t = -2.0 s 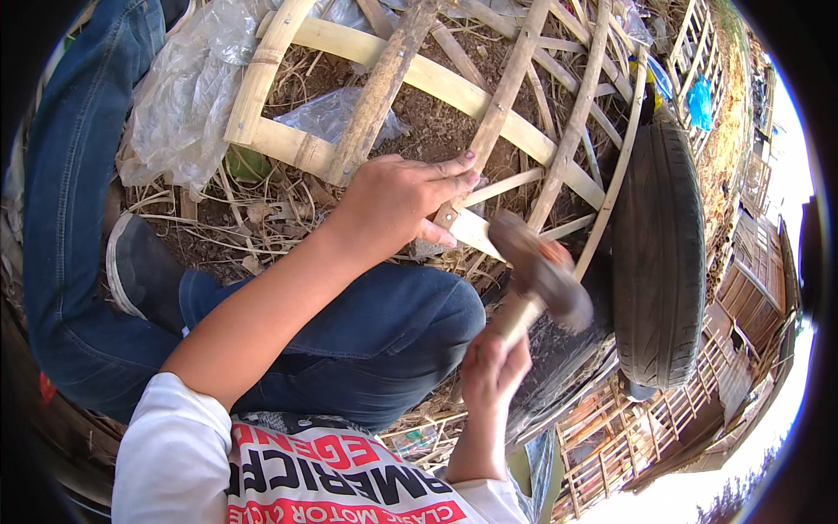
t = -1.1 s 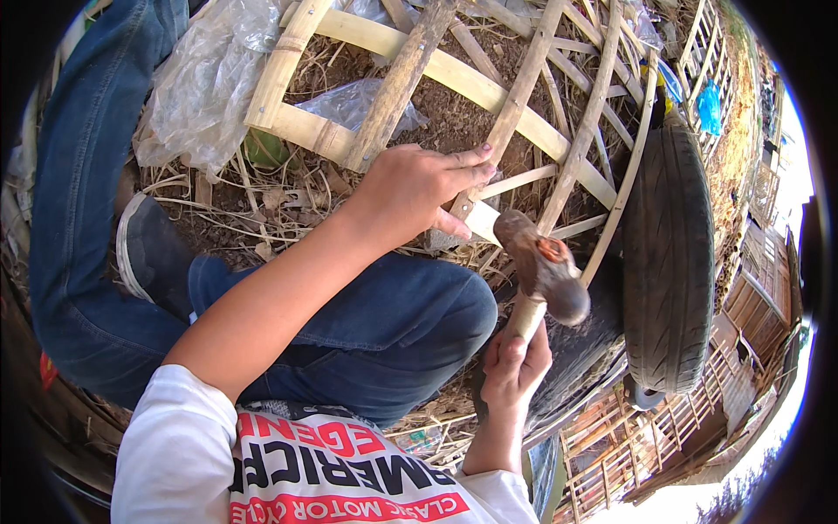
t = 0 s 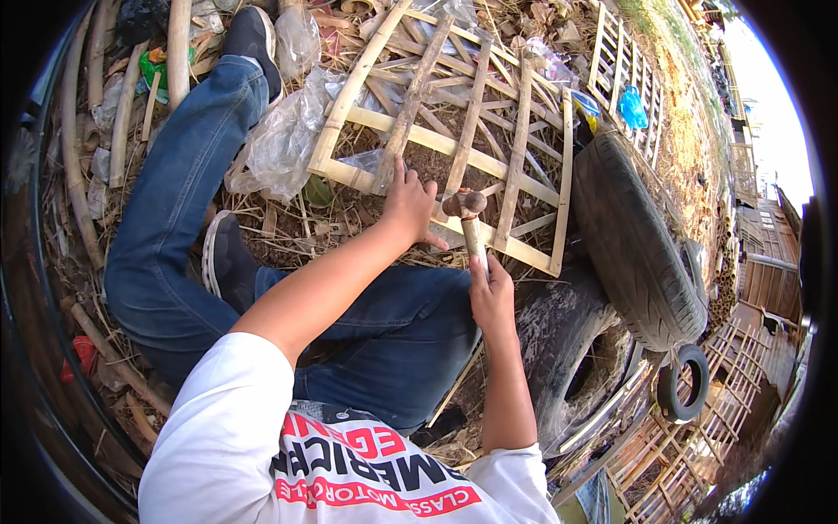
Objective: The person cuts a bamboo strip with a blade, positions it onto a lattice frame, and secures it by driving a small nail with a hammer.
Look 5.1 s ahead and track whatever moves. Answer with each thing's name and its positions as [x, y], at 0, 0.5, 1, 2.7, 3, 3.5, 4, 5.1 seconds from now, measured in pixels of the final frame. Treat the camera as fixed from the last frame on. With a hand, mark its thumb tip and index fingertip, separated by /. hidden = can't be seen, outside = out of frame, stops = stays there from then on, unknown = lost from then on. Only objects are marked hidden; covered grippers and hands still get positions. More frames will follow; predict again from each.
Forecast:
left hand: [439, 250]/[419, 187] [428, 258]/[424, 192] [423, 235]/[428, 196] [423, 206]/[434, 192] [415, 216]/[434, 193] [402, 234]/[435, 191] [402, 241]/[435, 187] [400, 241]/[434, 190]

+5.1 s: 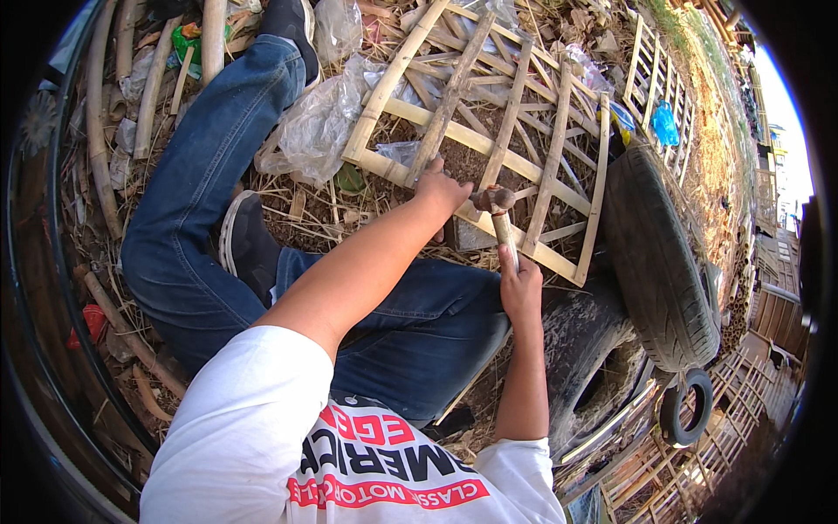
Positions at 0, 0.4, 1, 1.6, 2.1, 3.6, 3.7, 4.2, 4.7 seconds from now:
ball-peen hammer with wooden handle: [501, 223] [500, 225] [501, 226] [504, 226] [540, 225] [499, 223] [495, 227] [496, 226] [530, 230]
left hand: [427, 235]/[465, 187] [430, 235]/[465, 188] [441, 211]/[465, 188] [434, 225]/[467, 187] [433, 230]/[466, 192] [431, 237]/[466, 185] [433, 236]/[469, 186] [442, 208]/[469, 188] [445, 214]/[466, 192]
right hand: [504, 245]/[505, 268] [504, 246]/[503, 268] [501, 248]/[505, 272] [503, 247]/[505, 269] [530, 250]/[524, 278] [498, 246]/[503, 266] [498, 249]/[504, 269] [497, 248]/[503, 268] [519, 255]/[517, 272]

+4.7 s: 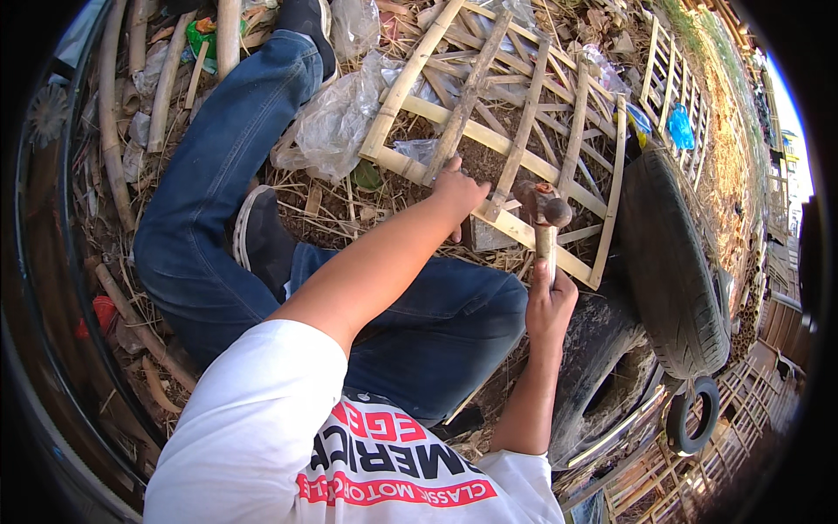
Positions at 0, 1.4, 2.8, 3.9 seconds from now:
left hand: [459, 213]/[480, 192] [461, 185]/[462, 182] stops

